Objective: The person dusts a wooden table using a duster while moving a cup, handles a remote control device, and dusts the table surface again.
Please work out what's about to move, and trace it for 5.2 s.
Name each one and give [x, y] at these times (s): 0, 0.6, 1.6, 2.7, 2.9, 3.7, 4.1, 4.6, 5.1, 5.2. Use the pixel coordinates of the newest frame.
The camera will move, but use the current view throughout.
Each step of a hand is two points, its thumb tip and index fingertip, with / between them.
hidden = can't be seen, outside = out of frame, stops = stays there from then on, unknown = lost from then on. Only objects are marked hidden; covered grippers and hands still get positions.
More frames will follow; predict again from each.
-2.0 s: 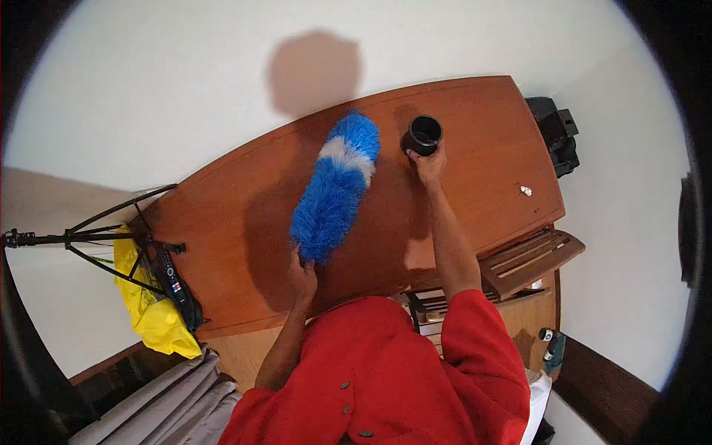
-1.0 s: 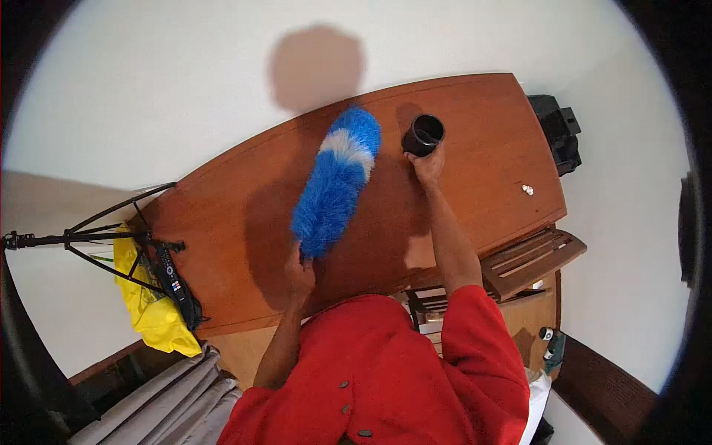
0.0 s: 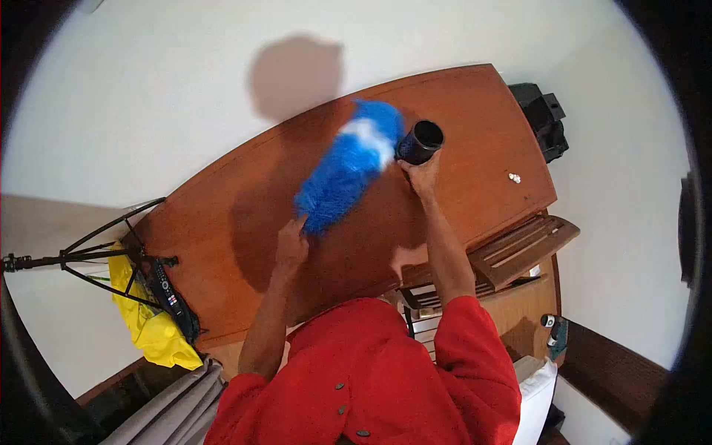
blue and white duster: [349, 167] [374, 137] [402, 134] [449, 102] [467, 134] [492, 130] [506, 114] [447, 111] [467, 160] [454, 177]
black cup: [421, 144] [488, 152] [481, 155] [497, 164] [499, 166] [503, 172] [506, 177] [511, 182] stops
left hand: [299, 232]/[301, 213] [337, 192]/[343, 176] [362, 189]/[367, 176] [408, 134]/[413, 127] [418, 139]/[424, 130] [448, 126]/[450, 121] [469, 127]/[474, 122] [429, 163]/[433, 148] [415, 197]/[427, 186] [403, 196]/[419, 186]
right hand: [401, 159]/[429, 137] [461, 161]/[497, 147] [455, 163]/[489, 154] [473, 172]/[506, 165] [474, 172]/[508, 166] [478, 175]/[510, 172] [481, 180]/[515, 177] [486, 181]/[520, 183] [483, 184]/[520, 184] [479, 187]/[516, 186]

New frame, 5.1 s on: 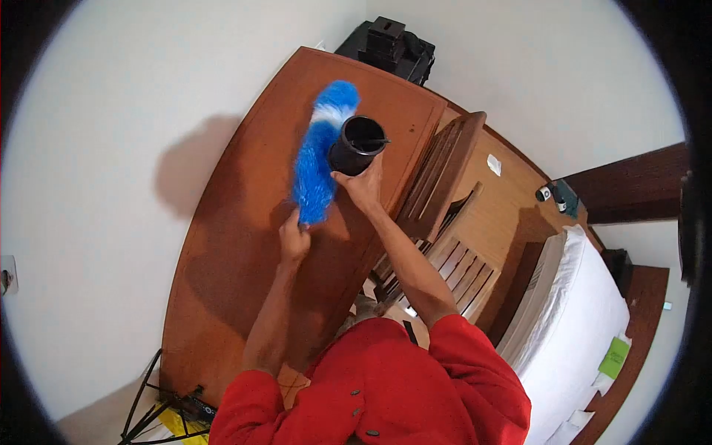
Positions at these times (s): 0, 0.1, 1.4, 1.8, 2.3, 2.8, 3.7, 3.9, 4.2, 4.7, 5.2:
blue and white duster: [318, 156] [320, 179] [335, 104] [410, 105] [419, 149] [392, 128] [427, 140] [353, 206] [277, 243] [249, 250] [255, 251]
black cup: [357, 146] [354, 150] [350, 169] [378, 156] [364, 152] [352, 154] [388, 161] [393, 158] [371, 161] [309, 198] [337, 178]
left hand: [301, 223]/[304, 206] [292, 230]/[298, 212] [317, 154]/[316, 142] [358, 152]/[361, 145] [358, 181]/[361, 170] [330, 194]/[329, 185] [350, 177]/[354, 178] [316, 243]/[326, 233] [293, 316]/[290, 304] [282, 316]/[268, 303] [292, 305]/[283, 289]
right hand: [333, 170]/[367, 138] [331, 177]/[365, 144] [332, 195]/[365, 160] [352, 182]/[388, 149] [338, 178]/[376, 142] [325, 182]/[364, 147] [355, 185]/[391, 157] [359, 179]/[398, 152] [337, 187]/[378, 151] [292, 225]/[313, 187] [320, 209]/[347, 169]

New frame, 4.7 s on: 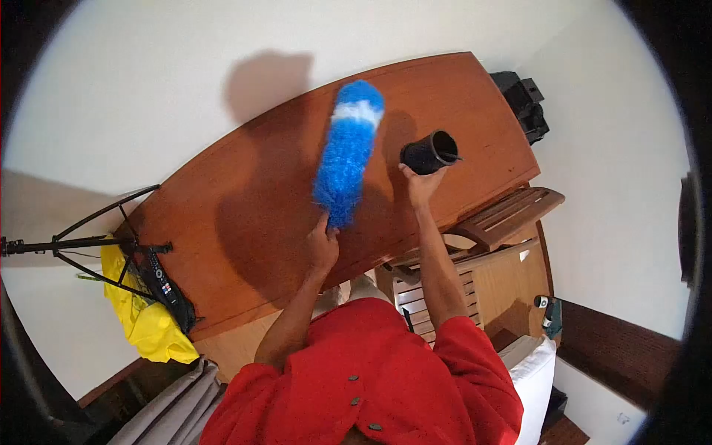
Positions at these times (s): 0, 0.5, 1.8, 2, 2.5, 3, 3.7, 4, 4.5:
blue and white duster: [348, 154] [354, 158] [355, 126] [355, 126] [353, 127] [353, 125] [354, 124] [378, 86] [488, 78]
black cup: [429, 154] [463, 158] [460, 109] [460, 94] [469, 86] [453, 104] [439, 123] stops
left hand: [328, 228]/[326, 208] [346, 224]/[348, 206] [326, 188]/[326, 173] [326, 188]/[325, 171] [326, 189]/[324, 171] [327, 189]/[325, 172] [328, 186]/[327, 170] [334, 124]/[336, 112] [464, 83]/[460, 82]
right hand: [403, 162]/[441, 149] [436, 167]/[473, 157] [439, 115]/[471, 110] [440, 102]/[471, 98] [450, 92]/[478, 92] [433, 113]/[462, 106] [418, 137]/[450, 120] [422, 154]/[456, 139] [419, 149]/[448, 136]

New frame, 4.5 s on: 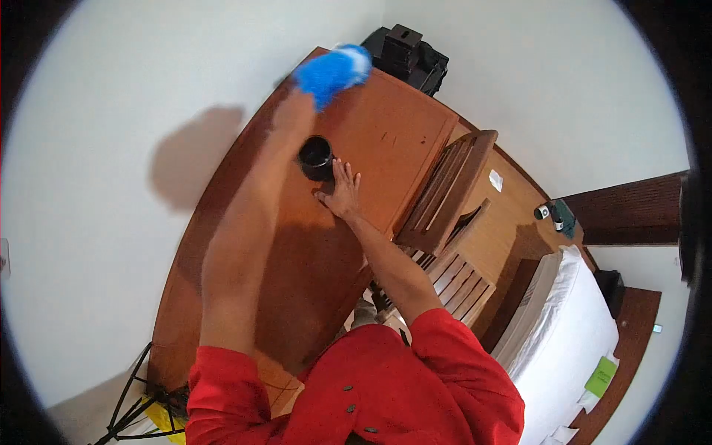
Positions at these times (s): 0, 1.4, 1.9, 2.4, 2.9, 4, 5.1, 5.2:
blue and white duster: [330, 76] [288, 275] [290, 288] [268, 303] [282, 285] [204, 292] [218, 289] [252, 293]
left hand: [309, 103]/[306, 102] [269, 344]/[270, 334] [272, 338]/[263, 319] [256, 350]/[245, 336] [274, 339]/[272, 324] [225, 340]/[214, 326] [237, 345]/[229, 326] [243, 345]/[243, 328]
right hand: [316, 193]/[336, 158] [347, 253]/[352, 224] [289, 300]/[295, 279] [293, 325]/[293, 300] [301, 351]/[300, 327] unknown

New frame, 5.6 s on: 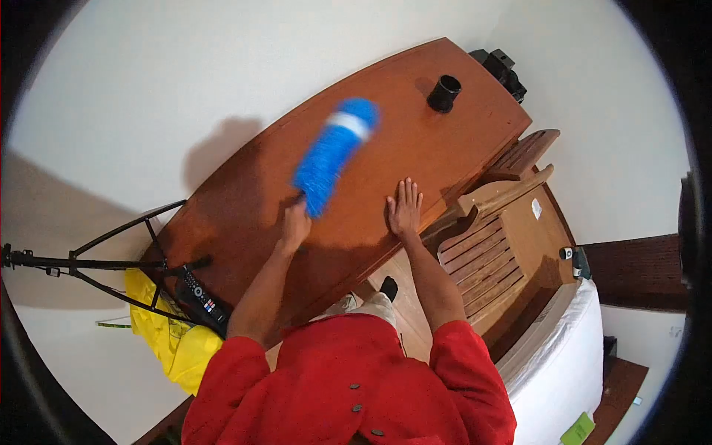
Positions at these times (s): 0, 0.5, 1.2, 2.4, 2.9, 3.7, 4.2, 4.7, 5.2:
blue and white duster: [334, 155] [374, 240] [358, 232] [236, 171] [299, 145] [312, 130] [308, 119] [372, 77] [330, 102]
left hand: [306, 208]/[309, 197] [313, 273]/[321, 262] [302, 280]/[307, 274] [217, 221]/[215, 218] [271, 209]/[270, 190] [276, 183]/[278, 172] [280, 172]/[273, 168] [345, 113]/[345, 104] [293, 145]/[291, 138]
right hand: [390, 196]/[406, 180] [410, 201]/[423, 189] [393, 214]/[408, 202] [388, 212]/[407, 201] [389, 212]/[407, 202] [379, 195]/[395, 179] [392, 155]/[403, 137] [387, 140]/[398, 123] [387, 141]/[397, 125]

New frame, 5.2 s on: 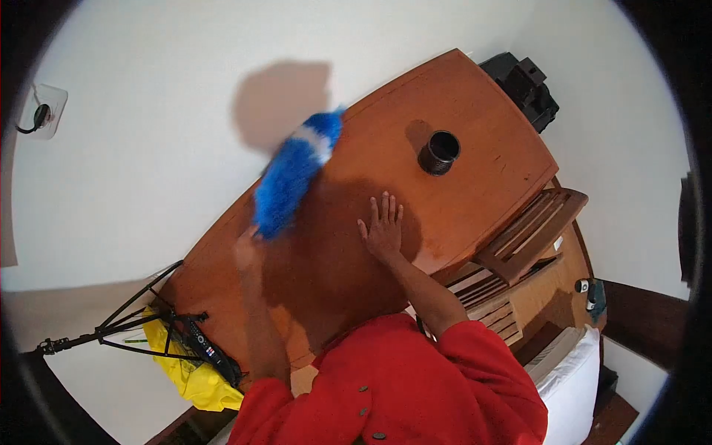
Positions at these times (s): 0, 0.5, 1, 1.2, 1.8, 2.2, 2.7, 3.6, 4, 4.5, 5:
blue and white duster: [295, 174] [252, 214] [318, 137] [349, 123] [339, 124] [388, 96] [408, 68] [447, 39] [513, 92] [553, 157] [453, 59]
left hand: [255, 236]/[254, 226] [192, 276]/[185, 269] [269, 190]/[270, 187] [314, 180]/[310, 177] [284, 173]/[282, 167] [344, 138]/[343, 126] [371, 81]/[368, 78] [425, 63]/[429, 58] [477, 74]/[483, 69] [520, 136]/[529, 136] [427, 73]/[419, 73]

